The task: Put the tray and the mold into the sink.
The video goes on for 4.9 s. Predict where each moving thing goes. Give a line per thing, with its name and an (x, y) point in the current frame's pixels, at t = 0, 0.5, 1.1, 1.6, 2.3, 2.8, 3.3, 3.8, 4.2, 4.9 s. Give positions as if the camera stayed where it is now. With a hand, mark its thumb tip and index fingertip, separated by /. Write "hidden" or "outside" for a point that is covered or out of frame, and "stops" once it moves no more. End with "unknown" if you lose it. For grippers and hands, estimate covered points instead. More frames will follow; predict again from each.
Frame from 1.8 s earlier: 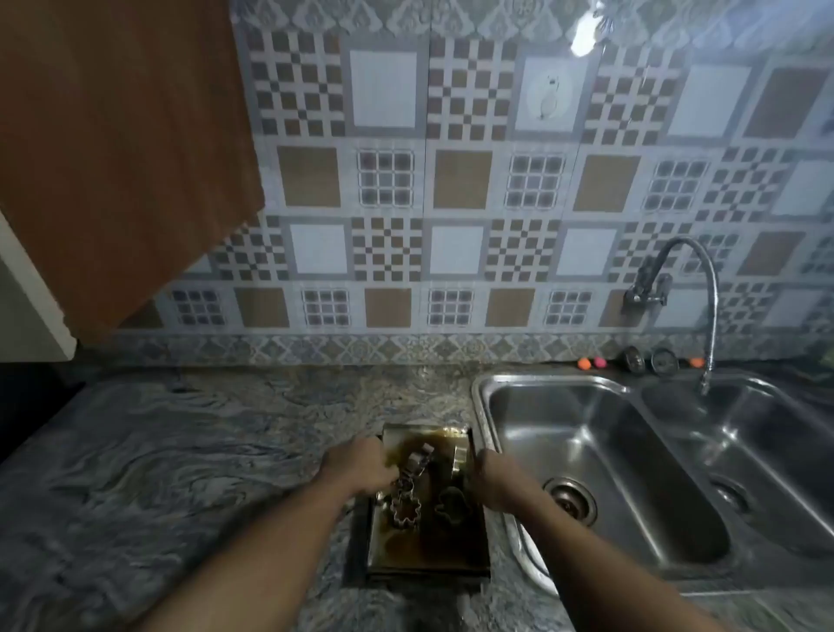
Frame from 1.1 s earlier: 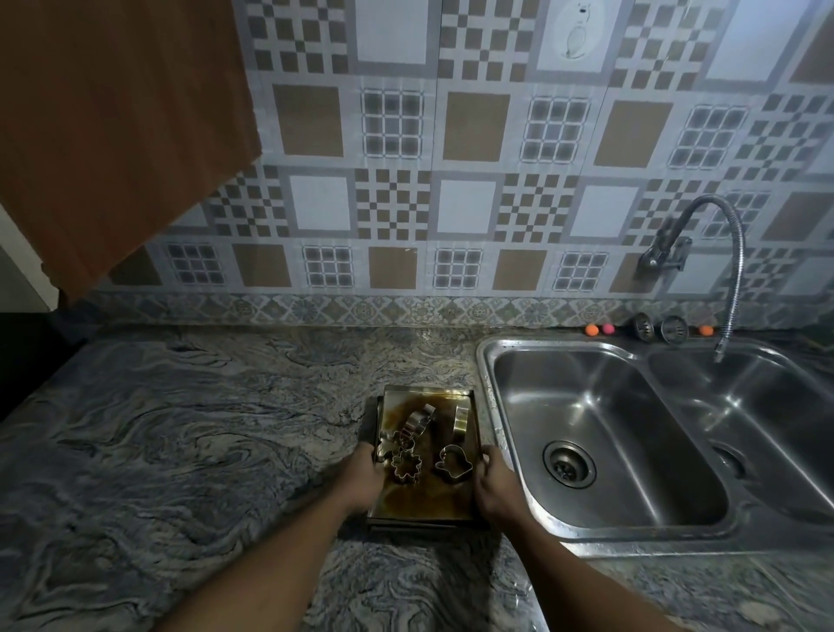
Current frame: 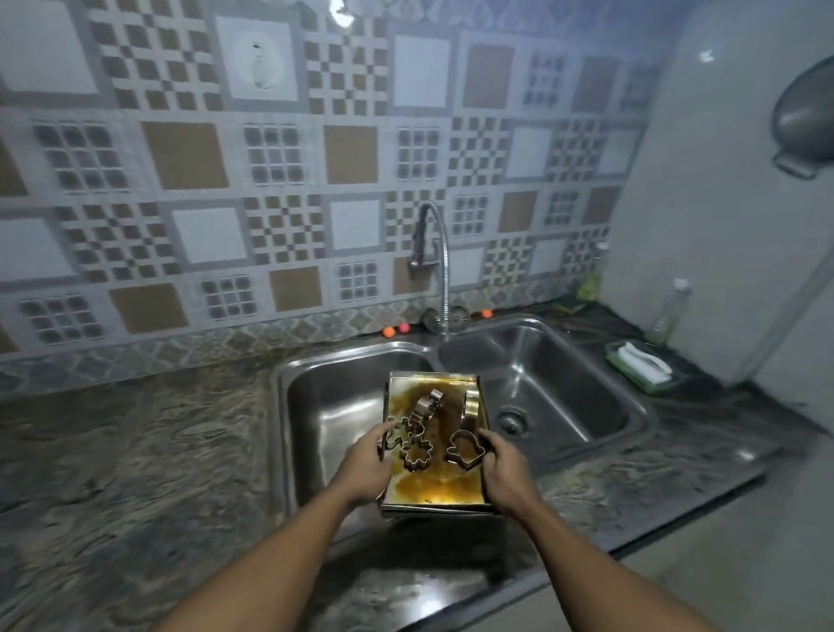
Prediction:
stained metal baking tray: (435, 442) (558, 395) (530, 385) (511, 396) stops
bunch of metal cookie molds: (434, 431) (553, 389) (526, 386) (506, 401) (506, 390) (504, 396) (516, 394) (542, 440) (549, 459) (547, 455)
left hand: (389, 457)/(395, 420) (519, 406)/(516, 374) (509, 400)/(502, 383) (498, 419)/(490, 399) (517, 411)/(500, 381) (517, 408)/(502, 394) (531, 414)/(511, 394) (550, 449)/(539, 427) (542, 446)/(539, 443) (559, 450)/(552, 429)
right hand: (489, 450)/(479, 427) (605, 402)/(591, 386) (563, 389)/(551, 378) (541, 401)/(528, 393) (521, 398)/(507, 375) (525, 407)/(509, 381) (540, 396)/(525, 374) (586, 430)/(562, 424) (580, 440)/(570, 447) (570, 438)/(563, 445)

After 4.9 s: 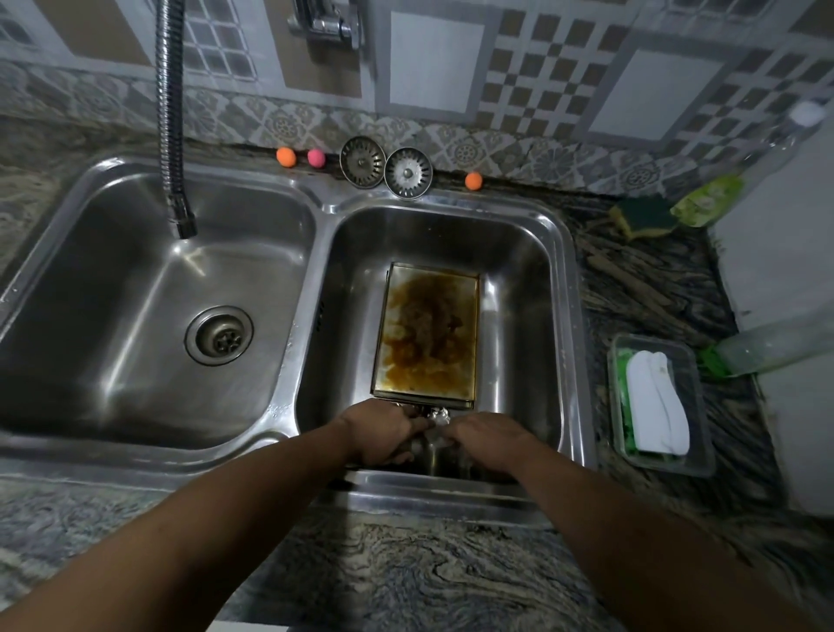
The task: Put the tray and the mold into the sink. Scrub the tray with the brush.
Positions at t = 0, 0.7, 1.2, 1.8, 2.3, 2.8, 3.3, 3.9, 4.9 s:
stained metal baking tray: (427, 334) (428, 335) (428, 335) (431, 326) (439, 284) (449, 270) (448, 273) (481, 280) (449, 262)
white scrub brush with green bristles: (655, 403) (655, 403) (655, 403) (655, 403) (655, 403) (633, 381) (665, 364) (518, 206) (473, 239)
left hand: (414, 451)/(439, 412) (400, 403)/(393, 370) (376, 375)/(370, 355) (387, 342)/(380, 337) (407, 315)/(410, 272) (418, 305)/(414, 252) (413, 301)/(412, 250) (442, 306)/(423, 220) (445, 346)/(386, 208)
right hand: (448, 440)/(440, 439) (465, 399)/(458, 382) (472, 382)/(466, 381) (477, 347)/(477, 347) (499, 314)/(496, 308) (641, 358)/(656, 344) (692, 374)/(705, 348) (537, 176)/(552, 157) (489, 210)/(498, 188)

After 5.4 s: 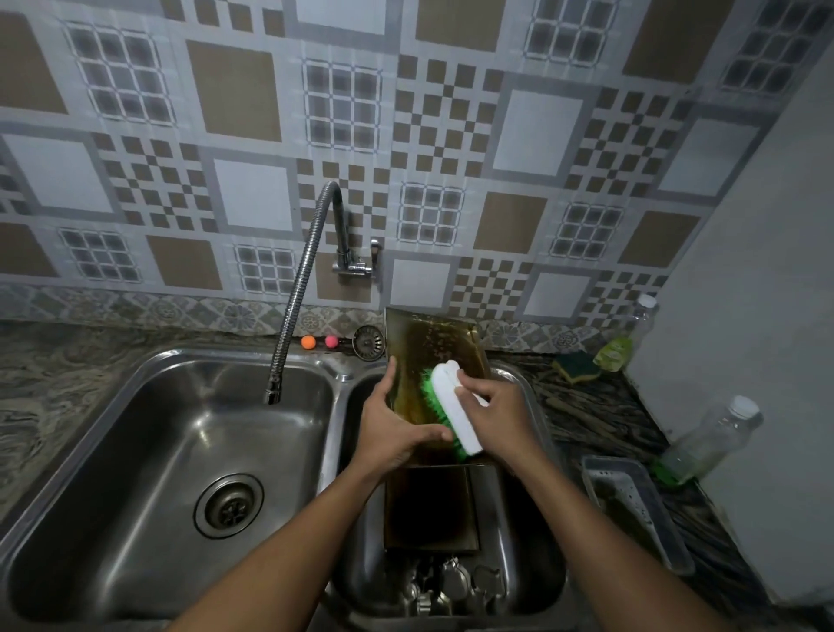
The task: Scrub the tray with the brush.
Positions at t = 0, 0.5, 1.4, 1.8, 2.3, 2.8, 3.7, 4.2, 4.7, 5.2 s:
stained metal baking tray: (434, 378) (441, 368) (459, 390) (476, 400) (476, 404) (455, 378) (437, 359) (475, 349) (466, 336) (452, 314)
white scrub brush with green bristles: (452, 408) (442, 415) (501, 370) (473, 336) (454, 341) (436, 384) (495, 391) (516, 396) (516, 402) (477, 344)
left hand: (457, 441)/(398, 362) (413, 358)/(397, 342) (427, 400)/(408, 351) (444, 402)/(431, 351) (472, 435)/(426, 358) (450, 381)/(415, 345) (391, 389)/(398, 328) (422, 371)/(429, 325) (487, 379)/(481, 337) (469, 356)/(459, 318)
right hand: (460, 388)/(461, 371) (451, 399)/(451, 380) (517, 352)/(519, 336) (486, 316)/(488, 301) (467, 319)/(467, 300) (448, 363)/(446, 345) (490, 380)/(483, 372) (509, 375)/(512, 384) (502, 379)/(506, 393) (457, 380)/(454, 374)

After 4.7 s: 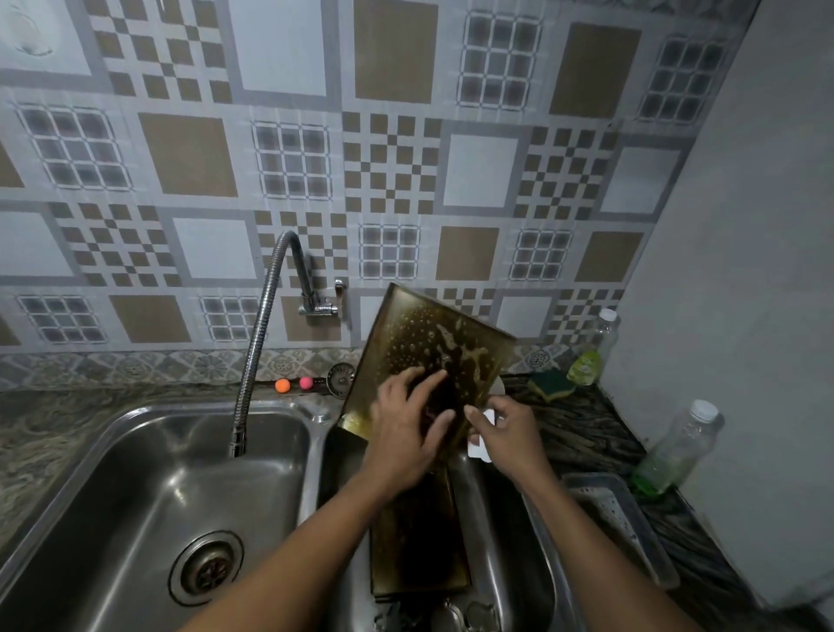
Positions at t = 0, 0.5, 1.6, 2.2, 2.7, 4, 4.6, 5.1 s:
stained metal baking tray: (427, 367) (410, 348) (423, 465) (428, 460) (450, 467) (400, 407) (412, 419) (450, 444)
white scrub brush with green bristles: (485, 427) (440, 374) (601, 516) (587, 470) (447, 399) (421, 461) (473, 465) (436, 378)
left hand: (450, 409)/(442, 367) (429, 389)/(418, 351) (393, 449)/(393, 415) (397, 443)/(390, 407) (419, 430)/(409, 388) (358, 398)/(352, 373) (366, 396)/(358, 371) (423, 421)/(405, 370)
right hand: (467, 407)/(472, 420) (423, 412)/(419, 406) (607, 501)/(605, 488) (593, 456)/(592, 443) (457, 375)/(461, 362) (430, 438)/(431, 420) (480, 441)/(481, 426) (447, 352)/(448, 337)

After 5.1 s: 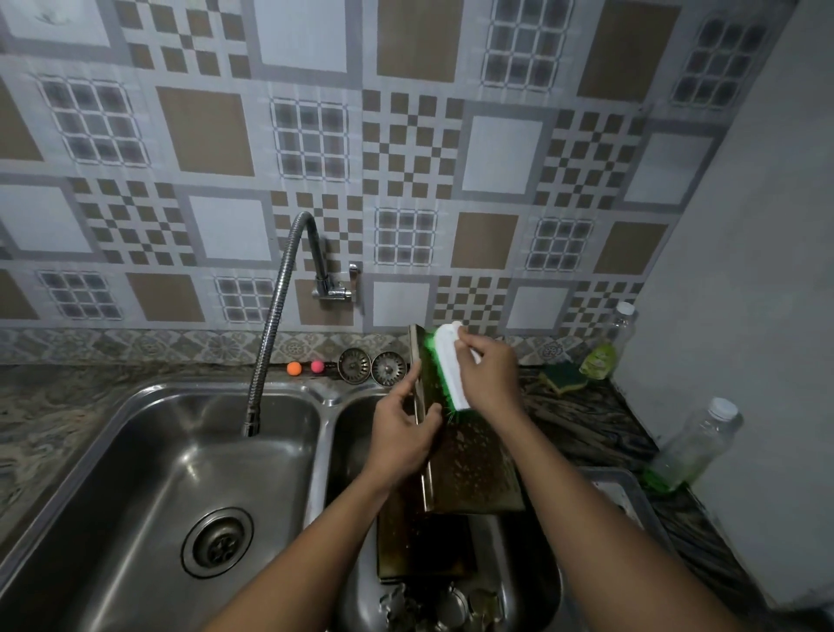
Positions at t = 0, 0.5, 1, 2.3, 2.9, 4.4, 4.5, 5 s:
stained metal baking tray: (463, 433) (461, 433) (429, 411) (425, 465) (197, 499) (198, 550) stops
white scrub brush with green bristles: (450, 366) (438, 368) (500, 444) (509, 460) (261, 483) (266, 473) (293, 470) (538, 481)
left hand: (436, 408)/(419, 356) (427, 398)/(416, 354) (401, 390)/(396, 350) (377, 516)/(371, 471) (129, 550)/(136, 496) (207, 519)/(212, 495) (244, 503)/(246, 480) (407, 515)/(400, 496)
right hand: (462, 340)/(464, 325) (452, 340)/(454, 322) (501, 427)/(498, 402) (486, 474)/(486, 448) (238, 504)/(238, 483) (259, 485)/(259, 465) (293, 471)/(286, 454) (538, 470)/(547, 445)

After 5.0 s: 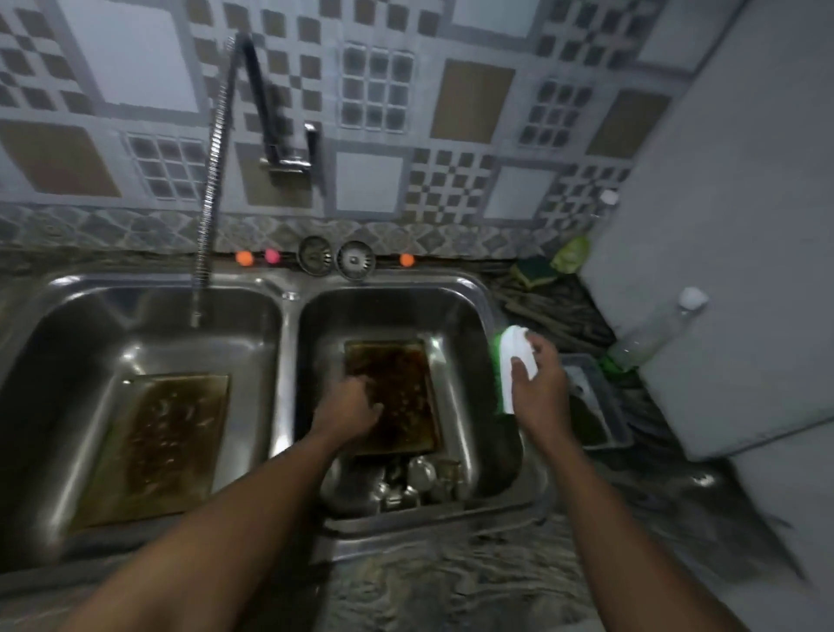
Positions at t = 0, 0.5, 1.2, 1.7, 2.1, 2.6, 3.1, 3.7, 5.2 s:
stained metal baking tray: (392, 396) (391, 395) (394, 389) (399, 356) (409, 289) (422, 260) (427, 270) (436, 274) (434, 282)
white scrub brush with green bristles: (515, 367) (573, 385) (572, 387) (595, 349) (520, 282) (461, 222) (460, 222) (424, 213) (462, 236)
left hand: (382, 403)/(374, 386) (371, 423)/(367, 424) (370, 411)/(366, 388) (378, 388)/(392, 343) (398, 360)/(400, 297) (397, 307)/(390, 241) (409, 305)/(395, 243) (464, 339)/(392, 233) (407, 290)/(395, 241)
right hand: (516, 358)/(526, 333) (577, 369)/(575, 358) (574, 370)/(572, 358) (599, 340)/(599, 323) (526, 272)/(527, 249) (471, 206)/(480, 186) (476, 199)/(481, 182) (442, 181)/(443, 160) (481, 207)/(481, 196)

